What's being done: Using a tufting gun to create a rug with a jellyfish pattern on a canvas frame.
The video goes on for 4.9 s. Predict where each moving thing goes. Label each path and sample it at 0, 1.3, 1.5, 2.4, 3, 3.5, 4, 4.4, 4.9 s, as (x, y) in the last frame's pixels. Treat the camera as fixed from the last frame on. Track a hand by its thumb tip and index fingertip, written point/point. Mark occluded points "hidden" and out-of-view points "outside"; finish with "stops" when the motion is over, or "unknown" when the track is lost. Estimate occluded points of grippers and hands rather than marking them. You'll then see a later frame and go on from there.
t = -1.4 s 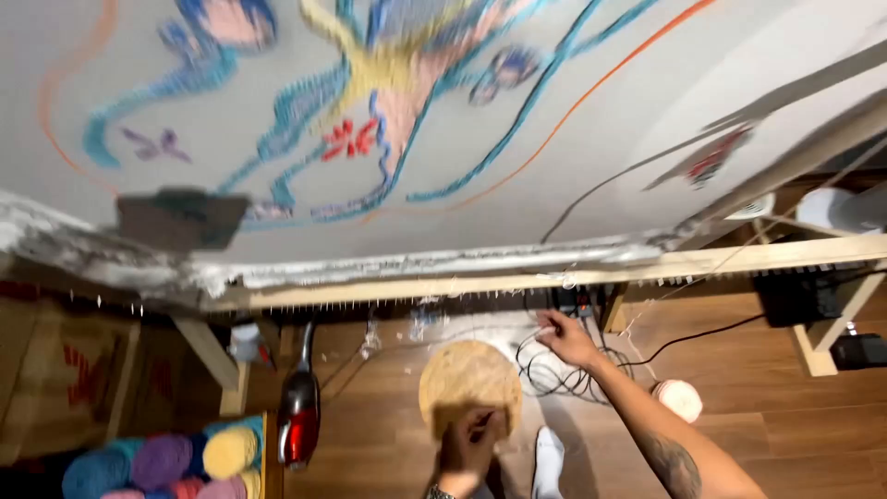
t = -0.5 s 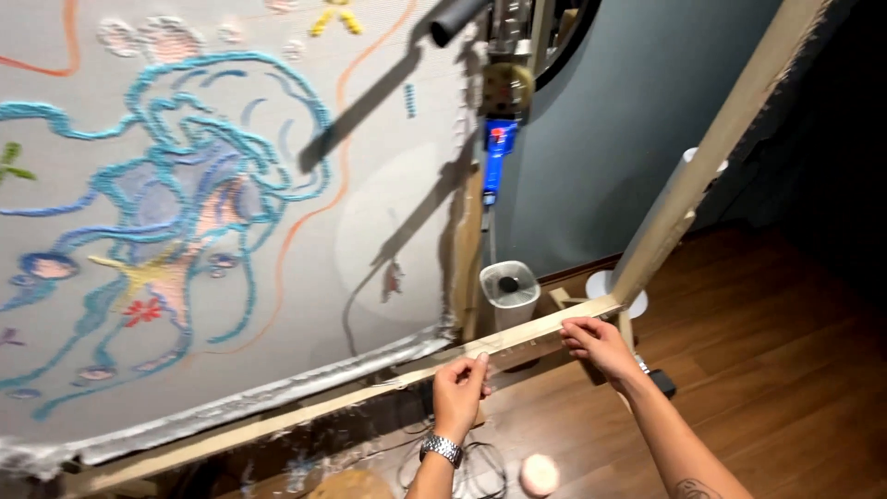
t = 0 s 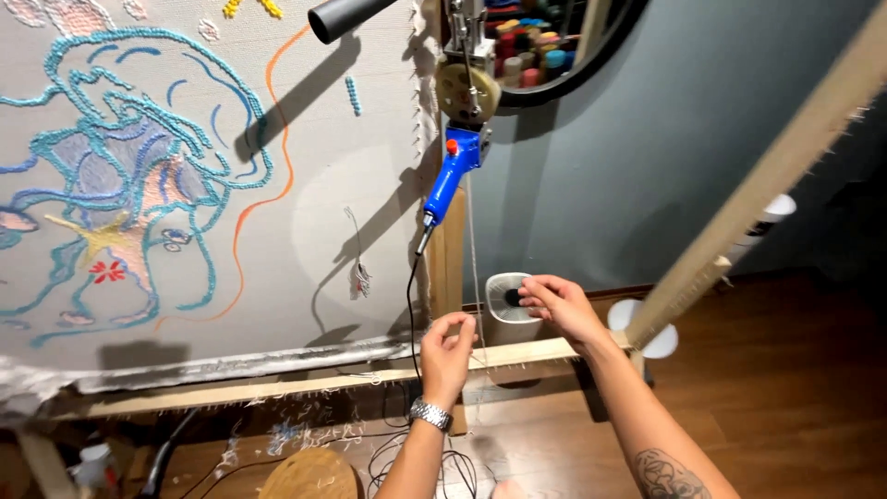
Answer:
tufting gun with blue handle: (466, 83) (466, 83) (466, 83) (466, 83) (466, 83) (466, 83) (466, 83) (664, 205) (761, 222)
pale pink yarn strand: (475, 284) (430, 196) (430, 196) (430, 196) (427, 452) (625, 227) outside stops
left hand: (471, 321)/(470, 317) (641, 288)/(609, 260) (636, 281)/(579, 262) (649, 313)/(575, 313) (687, 347)/(683, 357) (749, 496)/(726, 489) unknown
right hand: (526, 282)/(523, 281) (567, 182)/(554, 184) (560, 194)/(555, 194) (534, 220)/(523, 227) (558, 222)/(542, 229) (584, 239)/(558, 244) (648, 331)/(633, 311) (601, 445)/(525, 409) outside/(696, 485)

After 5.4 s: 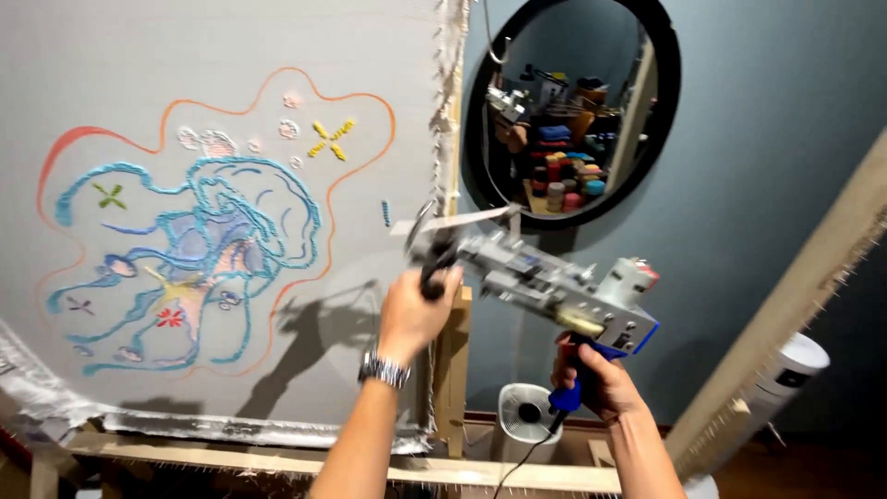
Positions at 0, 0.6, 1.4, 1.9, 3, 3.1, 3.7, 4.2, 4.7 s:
tufting gun with blue handle: (554, 288) (546, 334) (443, 292) (414, 296) (421, 264) (416, 265) (419, 279) (423, 281) (426, 277)
pale pink yarn strand: (464, 219) (475, 384) (373, 331) (350, 325) (358, 277) (354, 277) (346, 277) (342, 278) (352, 280)
left hand: (459, 273)/(437, 308) (489, 362)/(494, 351) (374, 309)/(372, 314) (343, 315)/(349, 311) (352, 241)/(363, 248) (352, 236)/(364, 245) (349, 239)/(356, 255) (344, 241)/(357, 245) (357, 245)/(365, 250)
right hand: (582, 348)/(561, 345) (603, 374)/(618, 413) (452, 333)/(463, 341) (408, 335)/(416, 341) (365, 302)/(373, 306) (352, 297)/(353, 307) (333, 297)/(347, 294) (338, 303)/(357, 297) (334, 297)/(347, 294)

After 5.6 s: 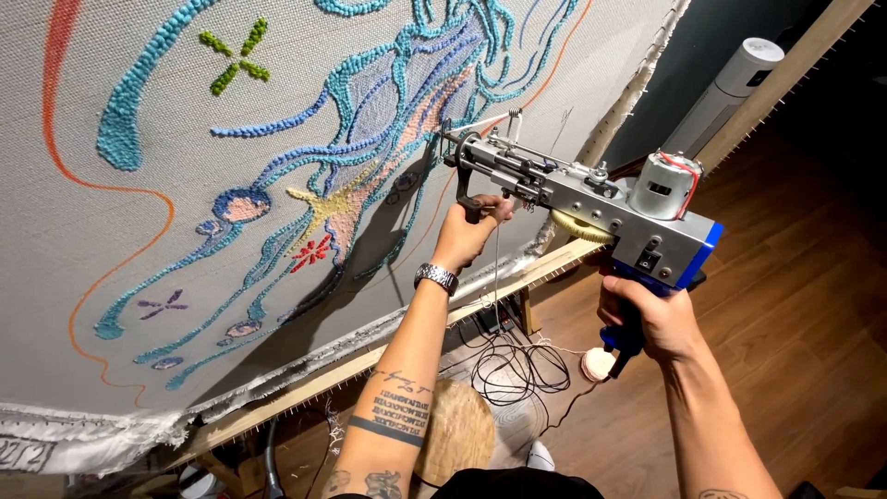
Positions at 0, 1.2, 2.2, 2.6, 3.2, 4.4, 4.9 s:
tufting gun with blue handle: (589, 205) (599, 212) (588, 202) (544, 210) (528, 215) (551, 208) (595, 218)
pale pink yarn strand: (498, 263) (503, 264) (500, 261) (484, 255) (475, 251) (492, 253) (505, 266)
left hand: (510, 206)/(506, 202) (524, 213)/(520, 217) (518, 206)/(514, 210) (489, 195)/(483, 190) (465, 193)/(460, 184) (497, 200)/(492, 184) (525, 210)/(523, 208)
right hand: (596, 282)/(608, 291) (624, 286)/(612, 270) (612, 280)/(606, 268) (557, 304)/(588, 266) (532, 294)/(537, 293) (561, 292)/(571, 299) (626, 305)/(618, 285)

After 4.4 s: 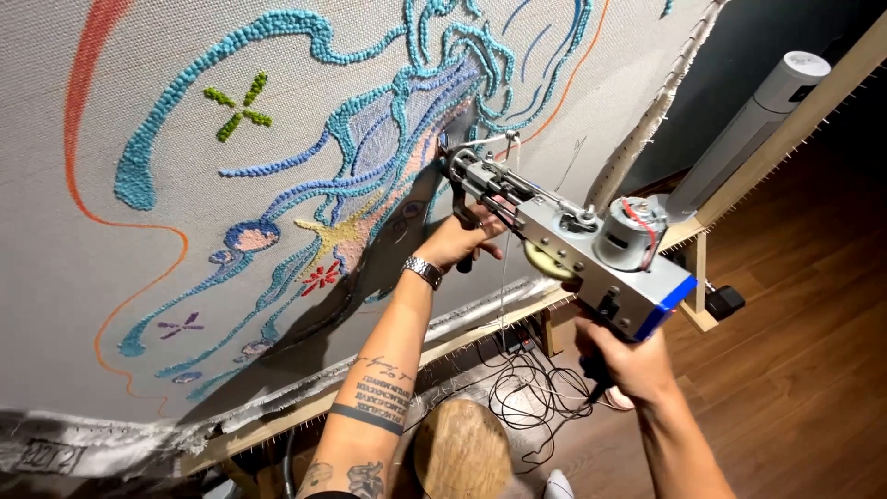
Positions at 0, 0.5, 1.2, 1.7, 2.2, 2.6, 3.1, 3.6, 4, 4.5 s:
tufting gun with blue handle: (561, 236) (606, 248) (633, 250) (629, 249) (630, 247) (633, 248) (641, 250) (616, 241) (608, 238) (579, 229)
pale pink yarn strand: (503, 277) (514, 293) (527, 291) (525, 292) (526, 289) (526, 293) (528, 293) (513, 292) (512, 290) (504, 284)
left hand: (508, 225)/(504, 207) (534, 238)/(534, 234) (542, 239)/(550, 239) (543, 239)/(549, 241) (542, 241)/(550, 241) (545, 241)/(554, 242) (547, 245)/(560, 247) (532, 251)/(533, 254) (529, 250)/(527, 248) (521, 228)/(513, 221)
right hand: (567, 326)/(577, 333) (635, 342)/(628, 319) (658, 339)/(642, 320) (657, 337)/(654, 329) (658, 336)/(652, 327) (658, 337)/(666, 341) (666, 340)/(643, 309) (632, 331)/(640, 337) (628, 324)/(629, 328) (593, 314)/(598, 316)

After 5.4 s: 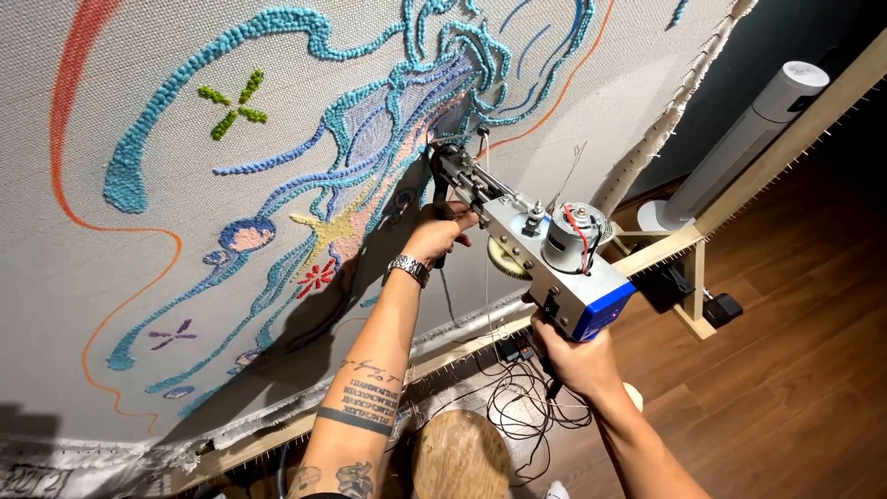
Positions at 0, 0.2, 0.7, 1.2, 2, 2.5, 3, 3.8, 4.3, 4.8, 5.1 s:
tufting gun with blue handle: (527, 238) (530, 233) (541, 243) (598, 255) (617, 246) (607, 246) (597, 240) (523, 234) (530, 237) (538, 240) (543, 242)
pale pink yarn strand: (486, 274) (488, 272) (499, 284) (505, 298) (517, 289) (509, 296) (506, 294) (489, 289) (496, 278) (499, 282) (501, 286)
left hand: (479, 220)/(472, 212) (481, 214)/(471, 207) (491, 227)/(485, 211) (528, 237)/(531, 239) (533, 234)/(534, 229) (531, 246)/(530, 245) (524, 252)/(521, 248) (489, 221)/(482, 211) (473, 221)/(466, 210) (484, 217)/(477, 207) (496, 224)/(492, 211)
right hand: (539, 331)/(548, 310) (538, 328)/(548, 309) (553, 336)/(560, 329) (629, 346)/(618, 316) (626, 344)/(631, 348) (625, 338)/(628, 339) (618, 338)/(614, 323) (538, 313)/(560, 293) (525, 326)/(520, 309) (540, 323)/(539, 321) (549, 331)/(553, 333)

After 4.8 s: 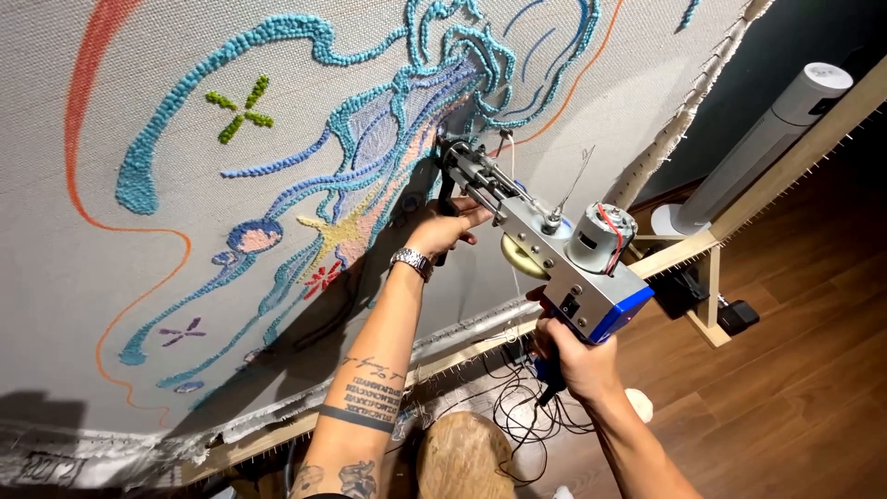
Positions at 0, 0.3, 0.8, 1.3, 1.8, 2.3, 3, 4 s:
tufting gun with blue handle: (541, 238) (545, 240) (619, 245) (653, 242) (628, 245) (624, 244) (636, 250) (639, 249)
pale pink yarn strand: (502, 280) (503, 284) (534, 290) (545, 286) (523, 299) (518, 298) (526, 298) (526, 300)
left hand: (487, 215)/(481, 205) (498, 222)/(495, 209) (544, 232)/(547, 227) (565, 229)/(566, 230) (544, 257)/(543, 259) (535, 244)/(550, 238) (537, 247)/(555, 244) (535, 251)/(554, 249)
right hand: (540, 321)/(540, 319) (549, 328)/(553, 331) (626, 342)/(642, 339) (679, 357)/(668, 337) (656, 350)/(646, 330) (658, 345)/(641, 327) (668, 349)/(662, 338) (672, 348)/(641, 322)

